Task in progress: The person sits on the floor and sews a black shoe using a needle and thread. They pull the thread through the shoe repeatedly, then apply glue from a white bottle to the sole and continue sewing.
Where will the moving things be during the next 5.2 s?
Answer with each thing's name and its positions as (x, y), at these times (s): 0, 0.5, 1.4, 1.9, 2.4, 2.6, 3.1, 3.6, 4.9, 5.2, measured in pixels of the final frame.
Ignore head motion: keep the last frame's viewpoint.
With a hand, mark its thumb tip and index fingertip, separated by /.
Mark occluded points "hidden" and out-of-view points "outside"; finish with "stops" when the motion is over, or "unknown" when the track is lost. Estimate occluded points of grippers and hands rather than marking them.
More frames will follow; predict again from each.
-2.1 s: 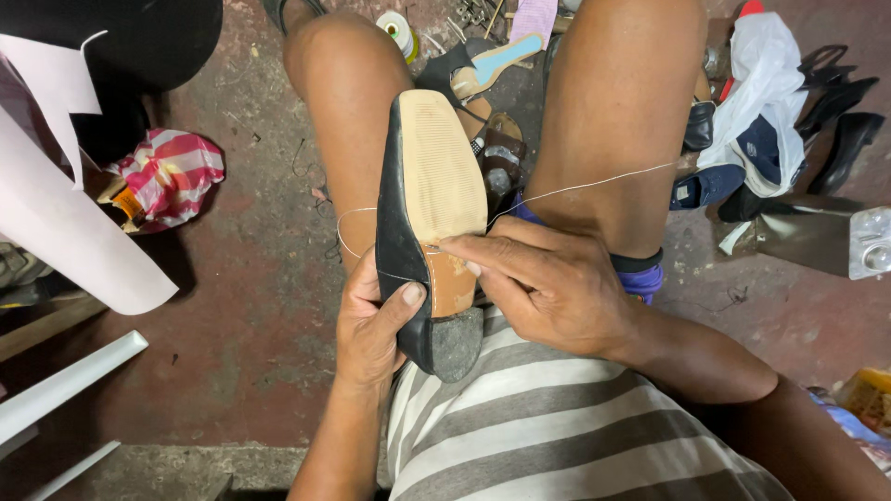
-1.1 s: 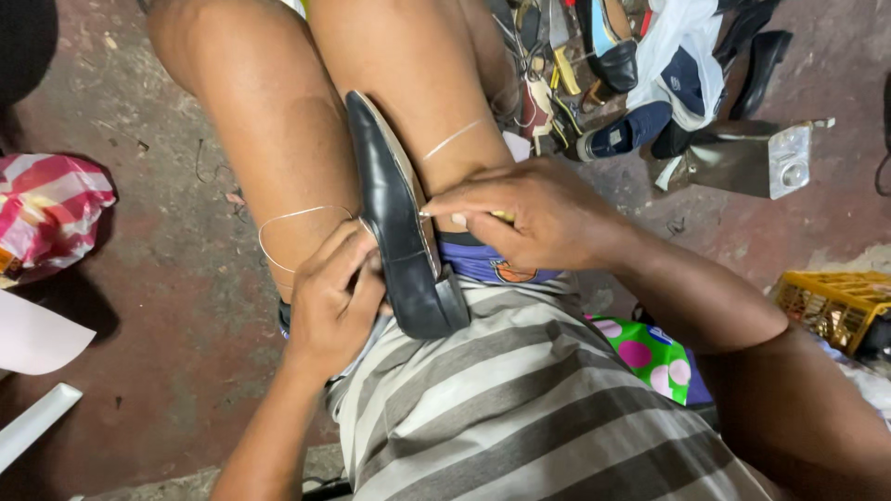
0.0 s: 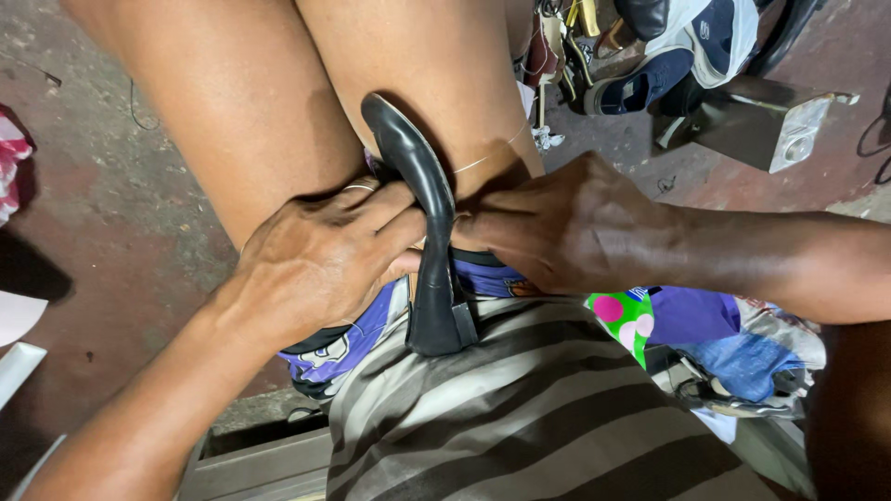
black shoe with tan sole: (433, 223) (417, 222) (409, 224) (404, 205) (413, 217) (415, 204) (397, 201) (405, 213) (384, 216) (370, 209)
sewing awl with yellow handle: hidden hidden hidden hidden (458, 222) (453, 215) (451, 185) (455, 195) (461, 208) (482, 214)
white thread: (359, 188) (360, 188) (354, 187) (301, 266) (373, 259) (366, 260) (473, 112) (476, 125) (430, 229) (437, 225)
left hand: (420, 267)/(419, 219) (415, 265)/(424, 220) (412, 260)/(409, 220) (195, 283)/(221, 297) (354, 264)/(343, 261) (276, 249)/(316, 252) (370, 231)/(386, 225) (379, 232)/(392, 228) (415, 268)/(333, 233) (425, 282)/(351, 255)
right hand: (500, 240)/(451, 222) (487, 246)/(448, 239) (447, 241)/(444, 227) (486, 225)/(458, 209) (479, 225)/(454, 205) (476, 223)/(449, 204) (474, 232)/(437, 205) (477, 241)/(437, 214) (457, 231)/(510, 193) (477, 244)/(526, 200)

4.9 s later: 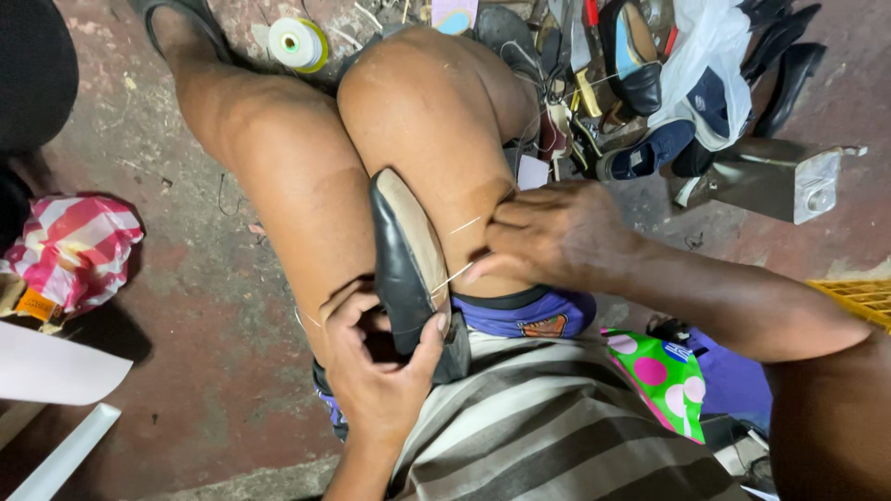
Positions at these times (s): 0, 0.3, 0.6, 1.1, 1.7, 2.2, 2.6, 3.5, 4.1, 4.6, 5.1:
black shoe with tan sole: (411, 271) (399, 266) (407, 253) (389, 250) (377, 249) (372, 252) (372, 252) (410, 247) (401, 245) (399, 267) (387, 258)
sewing awl with yellow handle: (476, 260) (493, 263) (470, 273) (437, 287) (467, 271) (486, 260) (549, 282) hidden hidden (472, 274) (451, 267)
white thread: (450, 280) (455, 275) (464, 289) (380, 283) (364, 276) (356, 290) (439, 297) (477, 217) (436, 262) (441, 268) (332, 298)
left hand: (441, 315)/(371, 290) (449, 325)/(386, 305) (449, 293)/(437, 287) (337, 310)/(332, 279) (302, 317)/(298, 275) (306, 305)/(291, 284) (367, 297)/(365, 273) (460, 312)/(413, 233) (405, 303)/(375, 257) (389, 298)/(378, 296) (283, 313)/(277, 345)
right hand: (475, 279)/(517, 244) (491, 289)/(529, 248) (486, 318)/(502, 268) (431, 281)/(424, 265) (450, 282)/(439, 220) (461, 262)/(436, 214) (492, 313)/(488, 309) (741, 70)/(738, 47) (466, 272)/(434, 236) (418, 310)/(428, 213) (403, 303)/(403, 210)

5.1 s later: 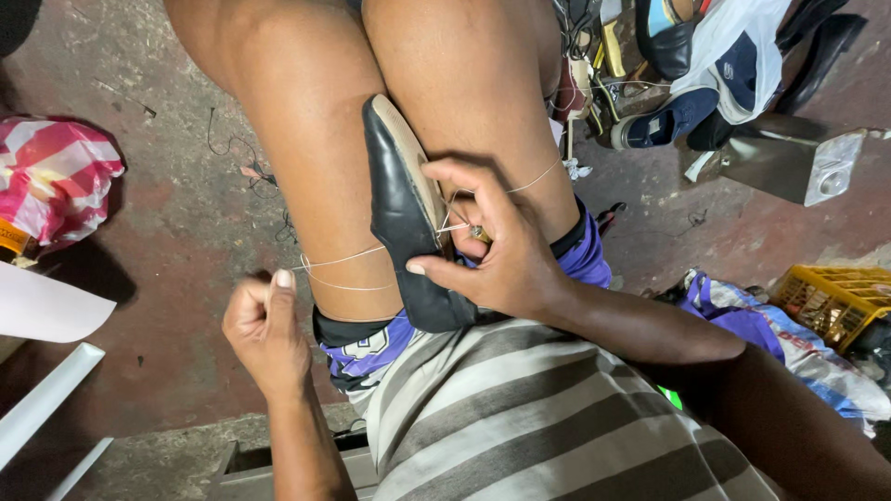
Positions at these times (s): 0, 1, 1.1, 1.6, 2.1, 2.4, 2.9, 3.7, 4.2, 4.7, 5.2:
black shoe with tan sole: (411, 217) (421, 216) (420, 214) (419, 234) (423, 219) (405, 212) (406, 233) (403, 216) (418, 217) (421, 225) (425, 224)
sewing awl with yellow handle: (477, 234) (470, 236) (500, 215) (504, 220) (495, 158) (555, 169) (529, 264) (431, 229) (453, 230) stops
white thread: (345, 257) (466, 233) (474, 226) (466, 248) (470, 220) (474, 174) (475, 167) (475, 167) (360, 248) (345, 253) (341, 256)
left hand: (286, 269)/(277, 303) (385, 262)/(377, 270) (392, 258)/(383, 255) (400, 269)/(369, 292) (445, 286)/(406, 261) (401, 266)/(385, 236) (387, 277)/(378, 227) (408, 270)/(395, 234) (436, 266)/(413, 239) (446, 267)/(427, 243) (449, 263)/(429, 249)
right hand: (421, 268)/(430, 165) (465, 252)/(478, 241) (494, 227)/(503, 230) (470, 232)/(483, 247) (488, 184)/(485, 206) (560, 156)/(529, 154) (499, 248)/(464, 226) (475, 245)/(435, 218) (496, 233)/(455, 220) (497, 241)/(460, 222) (493, 240)/(465, 223)

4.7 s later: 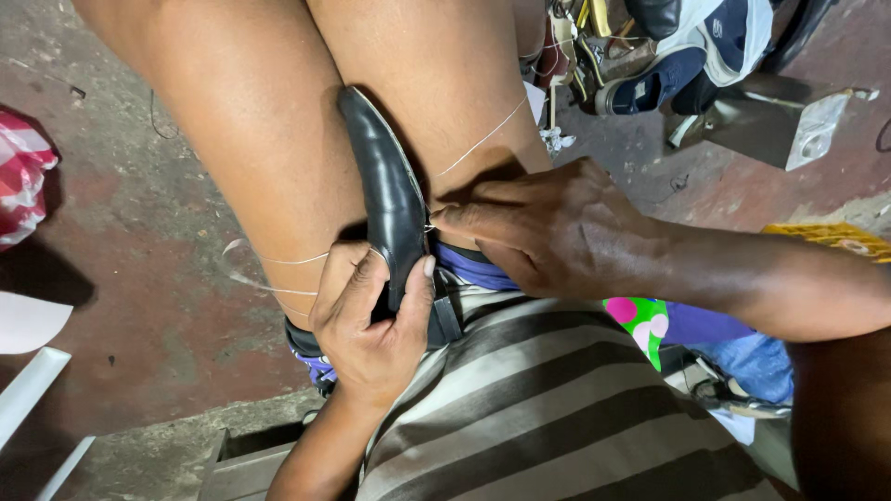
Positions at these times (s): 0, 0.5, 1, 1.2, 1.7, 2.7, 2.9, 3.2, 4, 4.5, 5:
black shoe with tan sole: (397, 217) (402, 216) (399, 212) (398, 220) (392, 217) (404, 202) (401, 196) (412, 203) (400, 205) (405, 208) (388, 209)
sewing awl with yellow handle: (436, 225) (432, 224) (429, 222) (429, 230) (451, 217) (495, 192) (447, 191) (497, 188) (438, 208) (436, 202) (477, 169)
white thread: (303, 260) (300, 262) (302, 267) (296, 277) (291, 279) (355, 268) (341, 274) (284, 274) (451, 142) (389, 242) (445, 192)
left hand: (427, 260)/(405, 235) (430, 255)/(407, 241) (428, 251)/(408, 238) (426, 254)/(408, 241) (425, 249)/(404, 236) (358, 265)/(346, 262) (306, 263)/(332, 259) (378, 224)/(392, 204) (384, 218)/(395, 227) (390, 229)/(398, 226) (418, 245)/(363, 227)
right hand: (482, 231)/(441, 211) (478, 230)/(447, 211) (459, 233)/(444, 214) (444, 231)/(438, 227) (431, 224)/(438, 215) (461, 197)/(440, 189) (459, 195)/(441, 183) (466, 201)/(442, 188) (457, 212)/(430, 197) (433, 221)/(461, 199) (485, 183)/(516, 165)

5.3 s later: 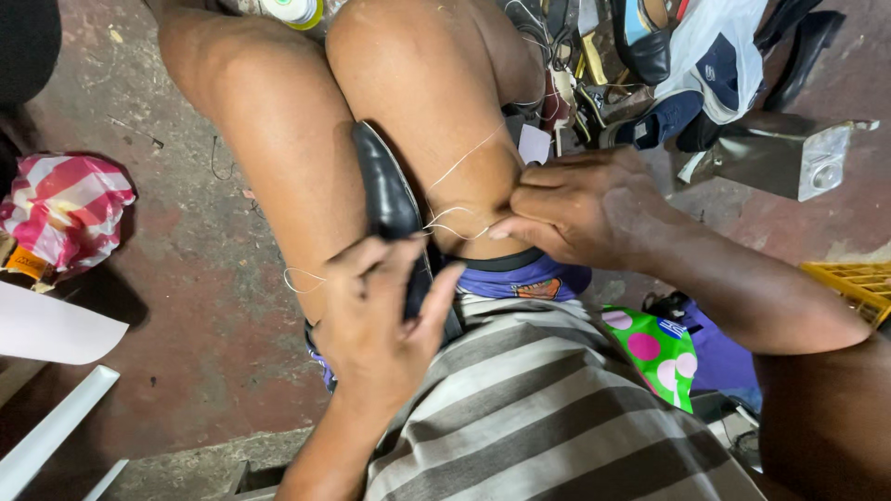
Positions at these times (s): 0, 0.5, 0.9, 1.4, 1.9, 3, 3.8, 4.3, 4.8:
sewing awl with yellow handle: (490, 230) (481, 237) (530, 230) hidden hidden (445, 224) (433, 220) (532, 162) (477, 172)
white thread: (451, 223) (419, 235) (447, 247) (460, 199) (450, 197) (322, 261) (425, 229) (459, 205) (435, 216)
left hand: (456, 268)/(412, 241) (383, 255)/(372, 231) (437, 258)/(421, 181) (450, 271)/(382, 174) (455, 254)/(375, 151) (269, 286)/(259, 324) (360, 243)/(356, 277) (373, 258)/(363, 256) (372, 263)/(343, 285)
right hand: (501, 228)/(530, 208) (447, 264)/(436, 210) (478, 254)/(473, 241) (706, 72)/(710, 61) (564, 191)/(549, 170) (387, 261)/(390, 170) (417, 280)/(426, 181) (496, 181)/(505, 194) (457, 190)/(467, 209)

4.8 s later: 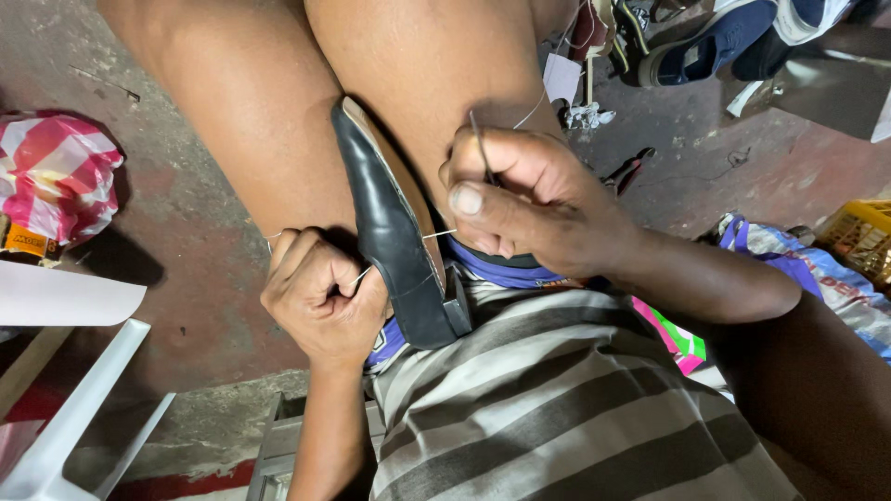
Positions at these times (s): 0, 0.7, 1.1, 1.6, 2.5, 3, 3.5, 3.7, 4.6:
black shoe with tan sole: (397, 225) (385, 208) (364, 238) (380, 245) (375, 223) (392, 223) (397, 223) (399, 229) (392, 227)
sewing awl with yellow handle: (489, 170) (493, 180) (617, 43) (371, 266) (404, 232) (428, 223) (453, 218) (461, 217) (485, 214)
white thread: (437, 234) (422, 214) (460, 136) (423, 180) (423, 180) (280, 287) (269, 288) (274, 293) (344, 283)
left hand: (373, 262)/(341, 293) (419, 269)/(384, 239) (358, 295)/(342, 244) (371, 296)/(359, 245) (400, 277)/(373, 245) (424, 272)/(385, 253) (430, 277)/(400, 262) (429, 278)/(399, 265) (360, 265)/(338, 254)
right hand: (464, 196)/(477, 214) (481, 142)/(467, 177) (629, 68)/(591, 40) (425, 267)/(385, 247) (455, 237)/(405, 220) (471, 221)/(428, 209) (455, 225)/(435, 214) (437, 223)/(431, 219) (456, 219)/(427, 207)

